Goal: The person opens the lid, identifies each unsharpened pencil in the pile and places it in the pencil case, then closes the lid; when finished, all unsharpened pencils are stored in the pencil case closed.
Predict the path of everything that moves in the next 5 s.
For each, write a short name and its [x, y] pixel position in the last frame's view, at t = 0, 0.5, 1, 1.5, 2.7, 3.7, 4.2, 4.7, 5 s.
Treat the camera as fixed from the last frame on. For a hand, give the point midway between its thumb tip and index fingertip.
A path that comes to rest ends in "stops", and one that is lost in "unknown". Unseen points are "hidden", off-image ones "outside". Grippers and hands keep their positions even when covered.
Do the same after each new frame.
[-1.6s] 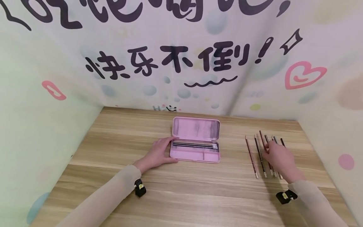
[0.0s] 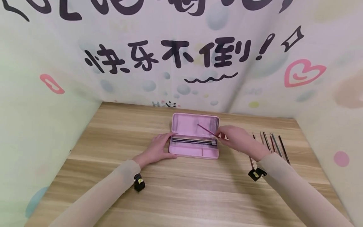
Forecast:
red unsharpened pencil: [216, 136] [201, 139] [194, 141] [193, 144] stops
right hand: [217, 138] [205, 140] [194, 143] [194, 143] [206, 143] [263, 148] [269, 150] stops

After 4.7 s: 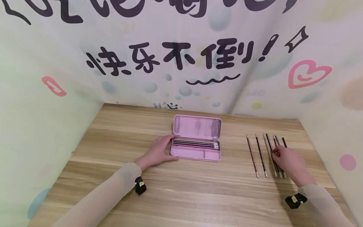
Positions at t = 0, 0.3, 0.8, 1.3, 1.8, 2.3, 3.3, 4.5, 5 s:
dark blue unsharpened pencil: [275, 155] [275, 154] [272, 149] [248, 142] [226, 140] [213, 140] [195, 141] stops
right hand: [273, 154] [273, 153] [270, 150] [248, 145] [230, 143] [218, 142] [197, 142] [234, 147] [271, 153]

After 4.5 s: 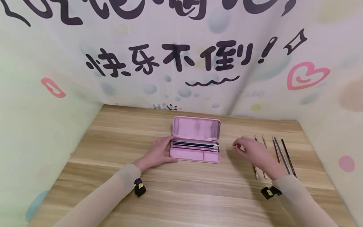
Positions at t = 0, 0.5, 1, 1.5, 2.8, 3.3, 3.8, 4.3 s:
light blue unsharpened pencil: [284, 158] [284, 158] [284, 158] [283, 158] [274, 148] [254, 142] [227, 141] [203, 142]
right hand: [233, 148] [271, 154] [282, 157] [282, 157] [273, 152] [254, 147] [230, 145] [209, 144]

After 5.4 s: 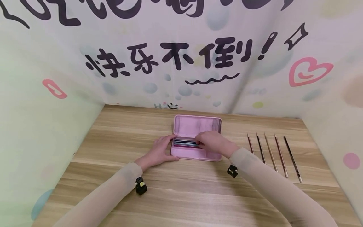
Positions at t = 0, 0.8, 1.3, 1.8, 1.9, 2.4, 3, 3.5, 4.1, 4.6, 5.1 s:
black unsharpened pencil: [293, 159] [293, 159] [293, 159] [293, 159] [293, 159] [293, 159] [293, 159] [293, 160] [283, 152] [266, 146] [242, 141]
right hand: [199, 145] [206, 145] [225, 145] [253, 152] [259, 152] [286, 157] [294, 161] [295, 163] [284, 158] [268, 153] [245, 147]

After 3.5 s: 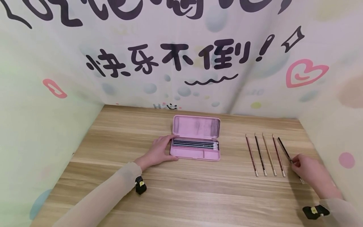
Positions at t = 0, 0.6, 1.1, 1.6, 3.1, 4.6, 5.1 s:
black unsharpened pencil: [290, 160] [280, 151] [264, 146] [241, 141] [195, 143] hidden hidden
right hand: [292, 163] [282, 158] [266, 153] [244, 147] [202, 144] [221, 120] [221, 126]

